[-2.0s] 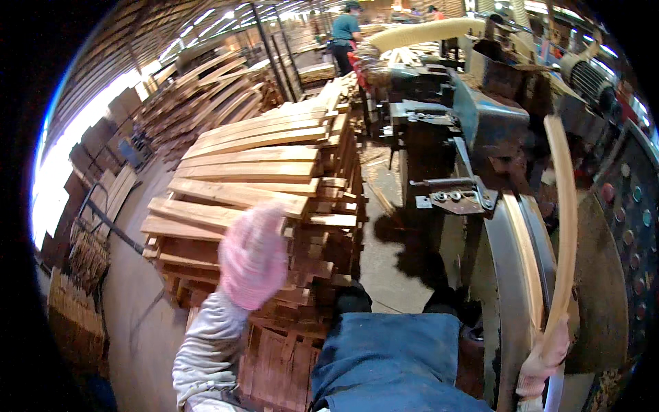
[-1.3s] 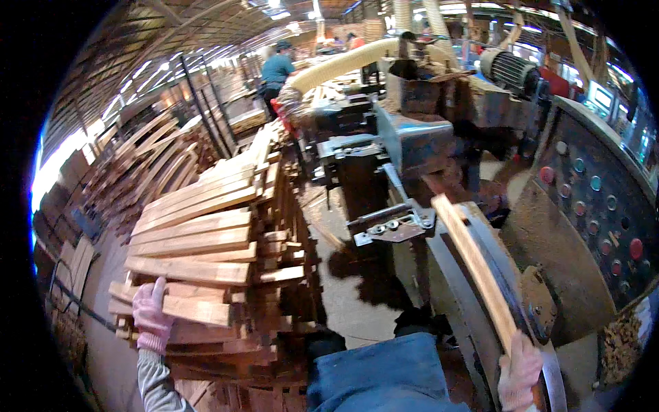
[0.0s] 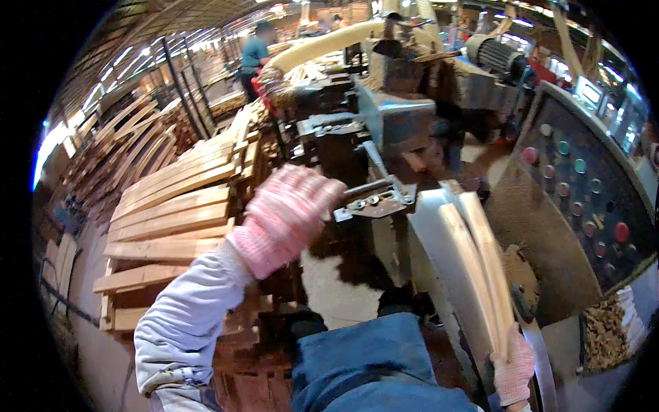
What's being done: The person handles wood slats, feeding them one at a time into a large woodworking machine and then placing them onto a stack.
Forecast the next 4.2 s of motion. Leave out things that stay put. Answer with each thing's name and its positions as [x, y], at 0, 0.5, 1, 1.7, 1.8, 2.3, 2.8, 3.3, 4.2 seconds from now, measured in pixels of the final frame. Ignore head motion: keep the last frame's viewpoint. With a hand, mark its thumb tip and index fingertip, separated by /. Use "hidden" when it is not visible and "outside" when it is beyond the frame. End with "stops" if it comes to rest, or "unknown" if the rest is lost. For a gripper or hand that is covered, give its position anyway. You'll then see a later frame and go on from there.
curved wood slat: [471, 273] [440, 197] [418, 167] hidden hidden hidden hidden hidden hidden
curved wood slat: [492, 266] [456, 137] [460, 255] [409, 189] [409, 189] hidden hidden hidden hidden
curved wood slat: [149, 277] [149, 277] [164, 269] [263, 176] [351, 172] [463, 246] [437, 192] hidden hidden
curved wood slat: [167, 249] [167, 249] [170, 263] [304, 173] [363, 169] [499, 229] [450, 178] [462, 237] hidden
curved wood slat: [175, 236] [175, 236] [175, 236] [175, 236] [175, 236] [176, 241] [167, 209] [170, 211] [441, 243]
curved wood slat: [170, 221] [170, 221] [170, 221] [170, 221] [170, 221] [170, 221] [170, 221] [172, 221] [455, 237]
left hand: [316, 207]/[337, 184] [158, 280]/[151, 225] [160, 280]/[159, 242] [369, 223]/[367, 217] [401, 220]/[407, 212] [169, 247]/[166, 235] [147, 225]/[150, 212] [165, 240]/[162, 204] [351, 189]/[377, 172]
right hand: [496, 361]/[517, 327] [465, 222]/[482, 193] [495, 341]/[497, 313] [408, 276]/[417, 221] [429, 302]/[449, 246] [498, 320]/[520, 289] [467, 258]/[480, 224] [487, 306]/[487, 281] [471, 340]/[498, 294]

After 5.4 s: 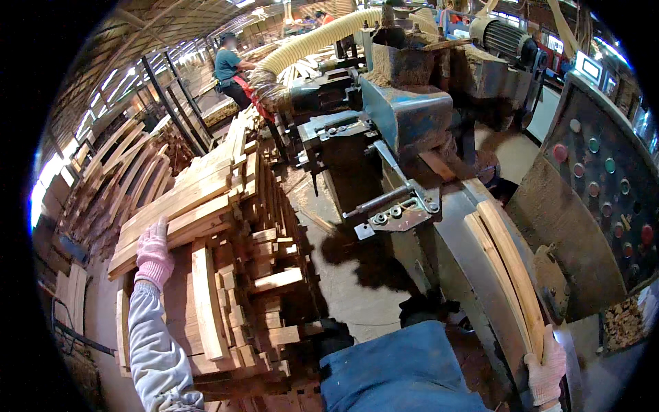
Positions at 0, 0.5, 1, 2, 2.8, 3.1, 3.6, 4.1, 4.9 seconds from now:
curved wood slat: [500, 280] [457, 185] [438, 165] hidden hidden hidden hidden hidden hidden
curved wood slat: [518, 270] [464, 131] [495, 261] hidden hidden hidden hidden hidden hidden
curved wood slat: [180, 234] [178, 246] [183, 276] [372, 155] [461, 200] [461, 200] [489, 251] [452, 180] hidden
curved wood slat: [177, 224] [178, 234] [178, 264] [383, 148] [477, 154] [454, 162] [515, 249] [461, 146] [476, 211]
curved wood slat: [173, 210] [173, 210] [173, 210] [173, 210] [193, 223] [190, 217] [187, 206] [184, 210] [179, 233]
curved wood slat: [173, 201] [173, 201] [173, 201] [173, 201] [173, 201] [173, 201] [187, 193] [182, 196] [181, 223]
left hand: [165, 254]/[159, 218] [174, 262]/[170, 233] [180, 287]/[169, 247] [427, 217]/[432, 211] [168, 255]/[169, 225] [163, 237]/[169, 218] [168, 232]/[169, 195] [172, 218]/[171, 201] [180, 229]/[180, 216]
right hand: [531, 357]/[550, 323] [484, 216]/[500, 184] [520, 341]/[530, 314] [435, 304]/[458, 227] [501, 259]/[523, 223] [489, 257]/[508, 220] [524, 343]/[549, 309] [480, 233]/[499, 200] [492, 255]/[494, 234]

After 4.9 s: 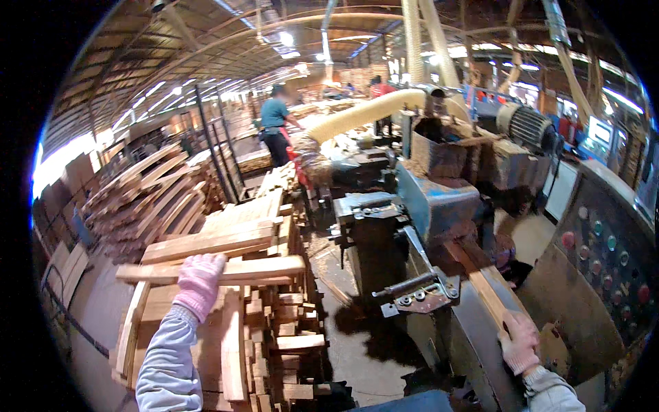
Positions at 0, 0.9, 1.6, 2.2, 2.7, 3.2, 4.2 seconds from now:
curved wood slat: [214, 276] [500, 358] [476, 284] hidden hidden hidden hidden
curved wood slat: [218, 268] [519, 353] [465, 236] [499, 320] [483, 281] hidden hidden
curved wood slat: [209, 240] [198, 244] [222, 260] [212, 259] [203, 232] [448, 285] [472, 284]
curved wood slat: [211, 249] [211, 249] [220, 264] [229, 272] [229, 272] [229, 272] [338, 308]
left hand: [216, 272]/[219, 261] [260, 222]/[250, 212] [230, 244]/[213, 255] [212, 264]/[204, 259] [201, 237]/[198, 232] [341, 243]/[324, 220] [371, 322]/[382, 306]
right hand: [503, 335]/[506, 317] outside/[549, 395] [492, 315]/[506, 286] [526, 385]/[532, 363] [462, 309]/[464, 288] [480, 384]/[494, 344] [453, 362]/[458, 311]

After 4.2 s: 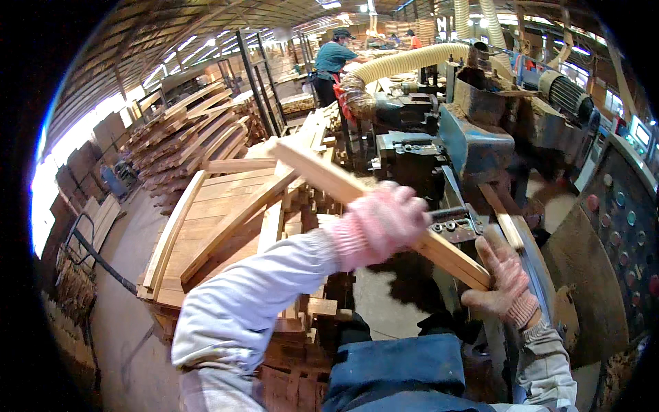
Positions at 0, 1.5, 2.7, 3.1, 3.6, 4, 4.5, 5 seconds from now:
curved wood slat: [376, 211] [543, 284] [521, 306] [509, 228] [498, 203] hidden hidden hidden
curved wood slat: [237, 221] [277, 181] [543, 293] [535, 183] [526, 295] [518, 259] [497, 235] hidden
curved wood slat: [173, 227] [173, 227] [173, 227] [180, 211] [184, 213] [189, 231] [444, 227] [558, 264]
curved wood slat: hidden hidden [168, 228] [173, 220] [177, 215] [181, 231] [451, 227] [533, 292]
curved wood slat: [272, 221] [272, 221] [272, 221] [272, 221] [272, 221] [272, 221] [272, 221] [282, 202]
left hand: [404, 233]/[416, 217] [249, 204]/[242, 188] [348, 174]/[349, 144] [189, 234]/[172, 219] [175, 245]/[170, 233] [181, 234]/[174, 225] [472, 268]/[442, 232] [293, 221]/[280, 192]
right hand: [475, 294]/[486, 239] [532, 377]/[543, 360] [534, 386]/[559, 361] [535, 271]/[552, 248] [531, 378]/[548, 352] [530, 295]/[534, 277] [473, 332]/[490, 279] [536, 363]/[564, 335]

